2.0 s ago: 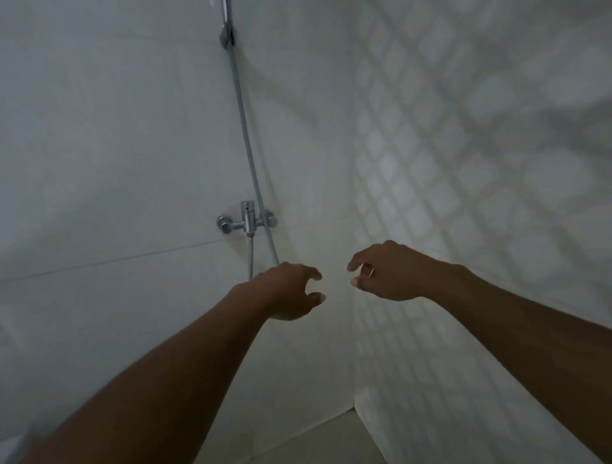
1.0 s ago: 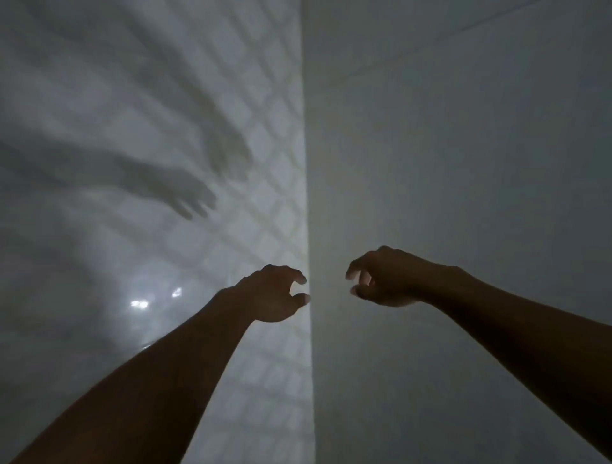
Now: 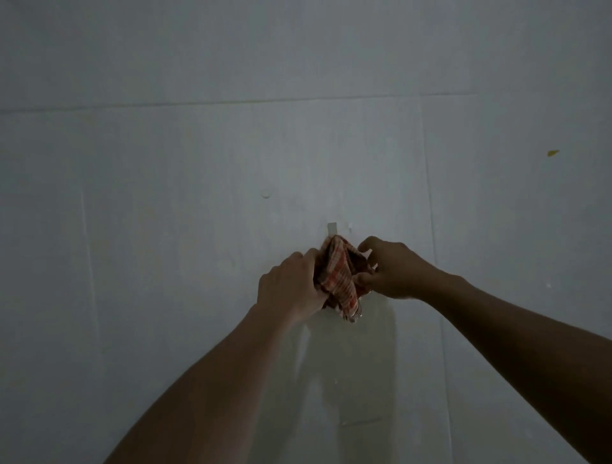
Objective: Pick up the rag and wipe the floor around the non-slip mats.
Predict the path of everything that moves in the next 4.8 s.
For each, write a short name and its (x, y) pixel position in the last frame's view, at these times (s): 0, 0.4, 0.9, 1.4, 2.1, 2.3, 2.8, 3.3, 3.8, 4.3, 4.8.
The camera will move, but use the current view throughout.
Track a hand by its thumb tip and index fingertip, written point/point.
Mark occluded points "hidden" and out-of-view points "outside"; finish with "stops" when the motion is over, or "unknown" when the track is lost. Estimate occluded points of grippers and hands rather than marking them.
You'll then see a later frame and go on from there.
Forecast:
red checkered rag: (340, 274) (335, 271) (280, 294) outside hidden hidden hidden hidden hidden hidden hidden
left hand: (332, 287)/(319, 263) (309, 280)/(309, 266) (244, 304)/(260, 301) outside unknown
right hand: (353, 277)/(357, 251) (352, 253)/(356, 261) (296, 251)/(298, 259) outside unknown

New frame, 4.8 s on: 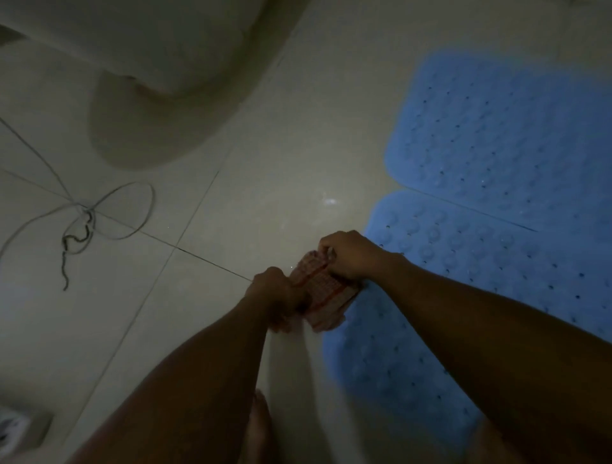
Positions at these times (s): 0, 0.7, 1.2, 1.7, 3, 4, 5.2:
red checkered rag: (320, 290) (324, 273) (355, 191) (365, 169) (384, 95) (464, 32) (571, 58)
left hand: (308, 300)/(289, 305) (337, 286)/(336, 254) (371, 198)/(368, 172) (382, 181)/(372, 156) (401, 99)/(390, 75) (487, 36)/(486, 25) (516, 80)/(507, 52)
right hand: (333, 266)/(324, 265) (371, 247)/(386, 223) (403, 193)/(409, 174) (419, 164)/(425, 146) (436, 113)/(452, 94) (436, 112)/(453, 91) (558, 69)/(562, 47)

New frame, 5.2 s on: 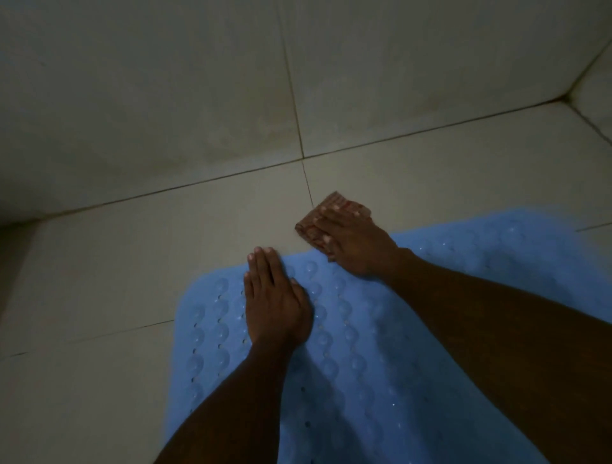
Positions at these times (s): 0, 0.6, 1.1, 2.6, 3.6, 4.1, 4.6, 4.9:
red checkered rag: (332, 224) (478, 193) (580, 214) outside outside outside outside hidden
left hand: (292, 280)/(266, 250) (506, 306)/(480, 259) (506, 306)/(478, 258) outside outside outside outside outside
right hand: (328, 242)/(318, 215) (471, 201)/(464, 183) (547, 223)/(542, 211) outside outside outside outside outside

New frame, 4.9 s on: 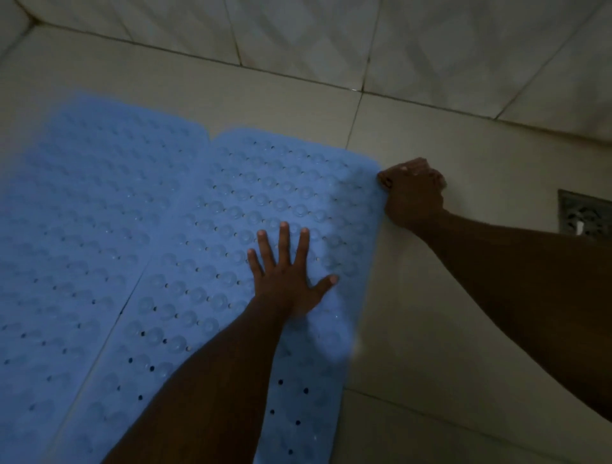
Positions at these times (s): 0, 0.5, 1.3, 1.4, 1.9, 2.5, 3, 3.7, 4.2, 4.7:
red checkered rag: (411, 178) (395, 286) (388, 312) (383, 333) (346, 462) outside outside outside outside outside
left hand: (336, 274)/(302, 227) (325, 291)/(304, 249) (309, 392)/(290, 343) (310, 406)/(287, 356) outside/(290, 408) outside outside outside outside outside
right hand: (398, 202)/(392, 192) (380, 321)/(377, 283) (371, 346)/(365, 309) (368, 373)/(360, 332) outside/(319, 460) (331, 386)/(329, 383) (265, 442)/(256, 404) outside/(214, 449) outside/(214, 453) outside

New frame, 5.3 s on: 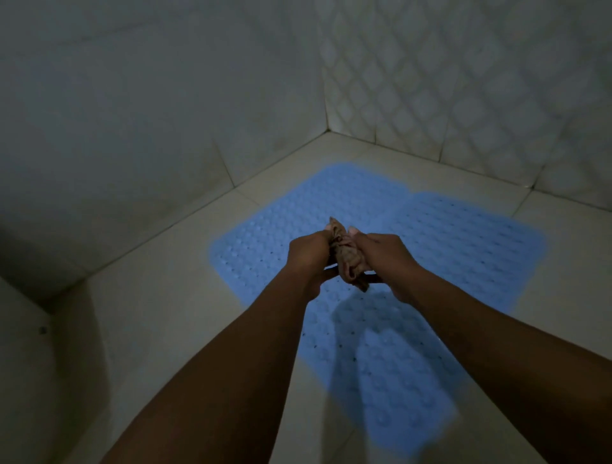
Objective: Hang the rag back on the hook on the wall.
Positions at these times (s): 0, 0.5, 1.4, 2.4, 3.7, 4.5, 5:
red checkered rag: (347, 255) (338, 253) (355, 249) (386, 261) (393, 170) hidden hidden
left hand: (332, 231)/(340, 241) (321, 227)/(331, 233) (315, 231)/(333, 236) (381, 264)/(373, 280) (366, 139)/(351, 170) unknown
right hand: (347, 227)/(344, 250) (349, 240)/(345, 249) (376, 221)/(356, 237) (363, 227)/(367, 234) (415, 152)/(431, 155) unknown

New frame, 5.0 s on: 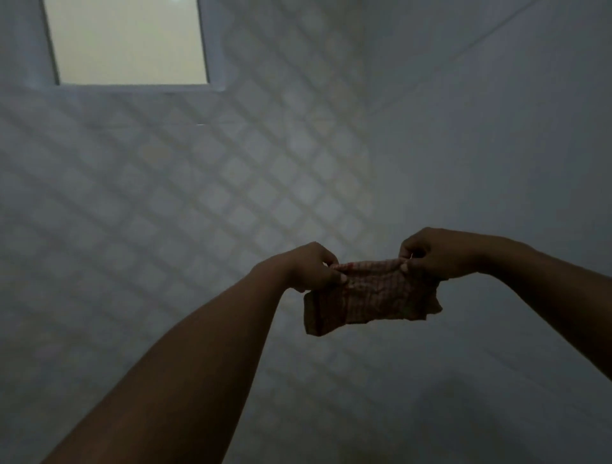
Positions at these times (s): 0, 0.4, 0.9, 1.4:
red checkered rag: (371, 295) (582, 306) hidden hidden
left hand: (345, 277)/(337, 282) (535, 260)/(510, 272) unknown
right hand: (402, 265)/(406, 272) outside unknown

